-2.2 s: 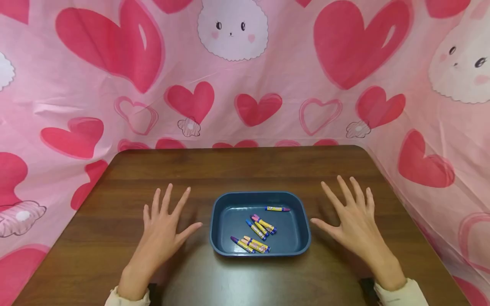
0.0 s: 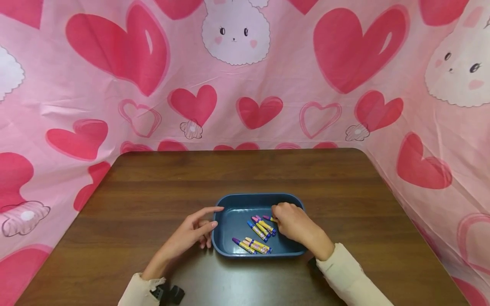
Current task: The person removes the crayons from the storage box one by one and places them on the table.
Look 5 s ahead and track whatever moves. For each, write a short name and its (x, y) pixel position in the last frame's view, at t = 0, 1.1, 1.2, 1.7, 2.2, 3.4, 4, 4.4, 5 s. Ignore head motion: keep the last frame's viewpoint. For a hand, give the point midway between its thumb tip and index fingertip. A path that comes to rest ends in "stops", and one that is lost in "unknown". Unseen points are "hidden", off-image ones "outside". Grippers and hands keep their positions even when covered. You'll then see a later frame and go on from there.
magenta crayon with yellow wrapper: (272, 218) (283, 216) (284, 215) (307, 208) (318, 216) (320, 227) stops
right hand: (275, 222) (285, 221) (288, 221) (310, 213) (320, 219) (322, 230) (325, 219) (317, 216) (290, 212)

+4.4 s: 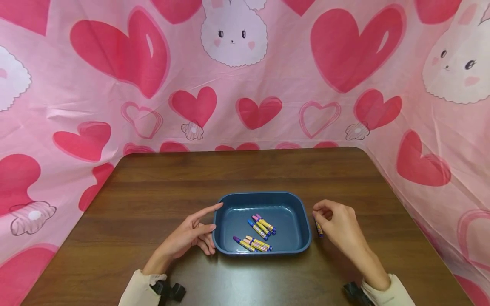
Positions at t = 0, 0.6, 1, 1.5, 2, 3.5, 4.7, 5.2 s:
pink crayon with yellow wrapper: (265, 224) (265, 224) (265, 224) (265, 224) (262, 222) (267, 218) (288, 213) (315, 205)
right hand: (316, 214) (288, 210) (267, 216) (263, 226) (264, 227) (268, 221) (290, 218) (318, 209)

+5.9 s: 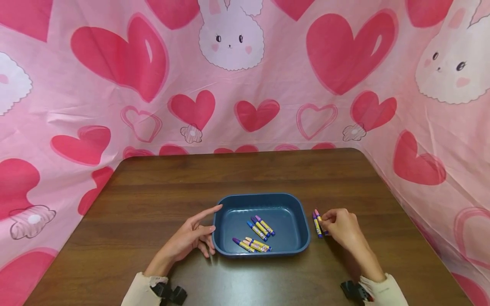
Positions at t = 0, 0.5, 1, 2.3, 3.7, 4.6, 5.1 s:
right hand: (324, 225) (322, 227) (321, 228) (295, 207) (264, 226) (267, 229) (267, 229)

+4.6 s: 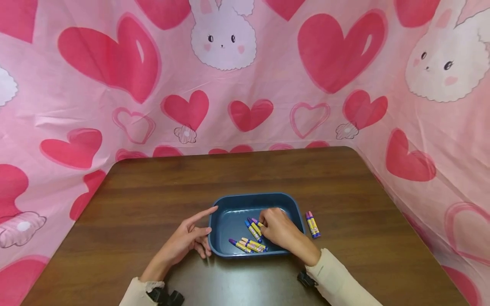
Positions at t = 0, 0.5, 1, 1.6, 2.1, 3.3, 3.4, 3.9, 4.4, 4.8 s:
lilac crayon with yellow wrapper: (260, 224) (260, 224) (261, 219) (273, 216) (286, 208) (316, 218) (316, 219) (316, 221) stops
right hand: (263, 229) (263, 229) (261, 222) (273, 220) (287, 213) (320, 221) stops

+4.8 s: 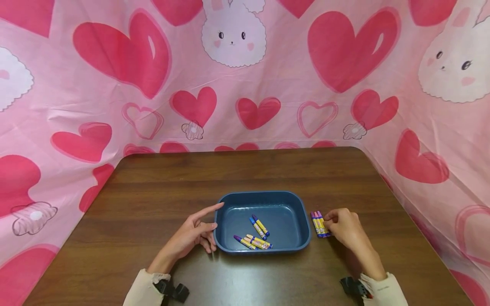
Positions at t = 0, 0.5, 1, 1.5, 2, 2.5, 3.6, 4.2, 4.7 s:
dark blue crayon with yellow wrapper: (261, 225) (261, 225) (261, 225) (261, 225) (261, 225) (260, 224) (264, 219) (263, 218) (270, 217)
right hand: (328, 225) (320, 213) (291, 209) (264, 214) (261, 226) (267, 229) (266, 225) (264, 224) (270, 222)

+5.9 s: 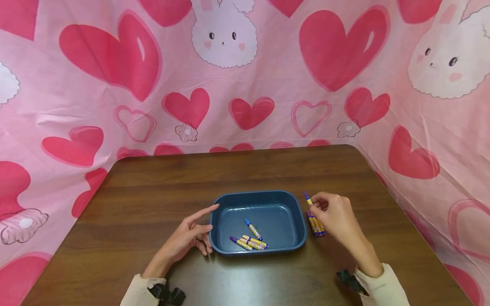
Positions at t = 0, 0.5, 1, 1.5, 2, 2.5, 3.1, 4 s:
dark blue crayon with yellow wrapper: (310, 203) (323, 216) (322, 219) stops
right hand: (313, 207) (325, 218) (326, 223) (326, 224) (326, 217) (313, 210) (287, 205) (251, 225)

